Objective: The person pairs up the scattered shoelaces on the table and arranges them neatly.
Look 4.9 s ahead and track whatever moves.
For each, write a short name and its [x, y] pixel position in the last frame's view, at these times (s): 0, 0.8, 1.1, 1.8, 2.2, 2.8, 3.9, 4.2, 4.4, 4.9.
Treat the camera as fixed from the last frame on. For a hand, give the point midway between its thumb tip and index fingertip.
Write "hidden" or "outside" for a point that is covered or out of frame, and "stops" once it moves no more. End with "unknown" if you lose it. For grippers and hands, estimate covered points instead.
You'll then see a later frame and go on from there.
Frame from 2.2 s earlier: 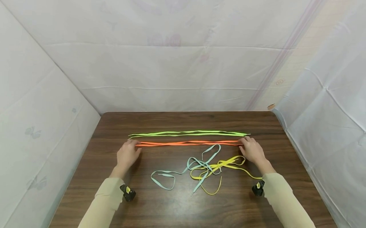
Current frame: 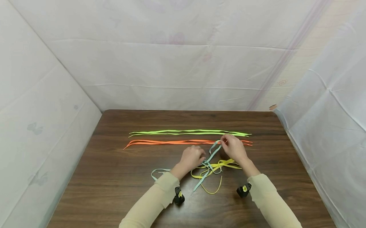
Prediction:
light blue shoelace: hidden [211, 157] [209, 157] [201, 157] [194, 158] [191, 157] [193, 156] [195, 156] [197, 155] [194, 153]

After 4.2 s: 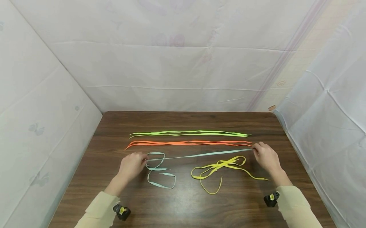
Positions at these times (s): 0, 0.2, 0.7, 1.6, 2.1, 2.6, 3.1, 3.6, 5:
light blue shoelace: [196, 156] [197, 155] [195, 153] [191, 148] [189, 150] stops
left hand: [142, 161] [139, 160] [129, 154] [125, 147] [124, 149] [123, 151] [123, 152] [124, 152] [145, 168]
right hand: [250, 150] [252, 151] [255, 152] [251, 148] [247, 149] [245, 151] [245, 151] [245, 151] [204, 156]

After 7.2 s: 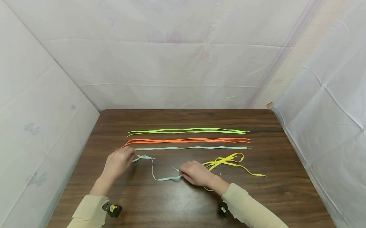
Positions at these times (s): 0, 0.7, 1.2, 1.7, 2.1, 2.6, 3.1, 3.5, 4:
light blue shoelace: [154, 174] [163, 164] [171, 156] [178, 151] [182, 150] [184, 150] stops
left hand: [128, 155] [123, 154] [120, 155] [121, 156] [123, 156] [122, 155] [123, 152] stops
right hand: [177, 175] [195, 157] [213, 148] [226, 144] [232, 144] [237, 145] [240, 147] [241, 148] [242, 149]

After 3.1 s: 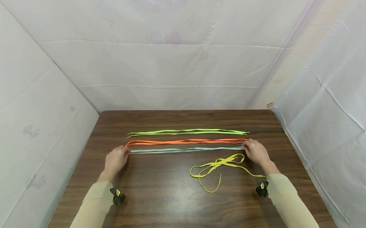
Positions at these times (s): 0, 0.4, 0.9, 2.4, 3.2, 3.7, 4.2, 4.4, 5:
yellow shoelace: [220, 163] [220, 163] [220, 163] [220, 163] [220, 163] [220, 163] [206, 166] stops
left hand: [123, 154] [123, 152] [122, 152] [137, 155] [174, 158] [187, 165] stops
right hand: [240, 147] [241, 148] [242, 150] [238, 150] [217, 156] [207, 160] [199, 164] [197, 165] [200, 165]

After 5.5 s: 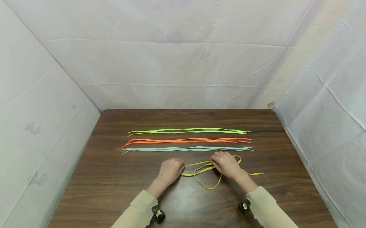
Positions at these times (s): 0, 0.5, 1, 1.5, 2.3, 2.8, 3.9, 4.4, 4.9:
yellow shoelace: [203, 163] [199, 161] [196, 162] [194, 162] [189, 162] [187, 161] stops
left hand: [178, 168] [168, 166] [155, 166] [145, 166] [126, 164] [118, 162] stops
right hand: [206, 162] [215, 159] [225, 159] [233, 160] [244, 160] [247, 159] [246, 154] [247, 156] [247, 158]

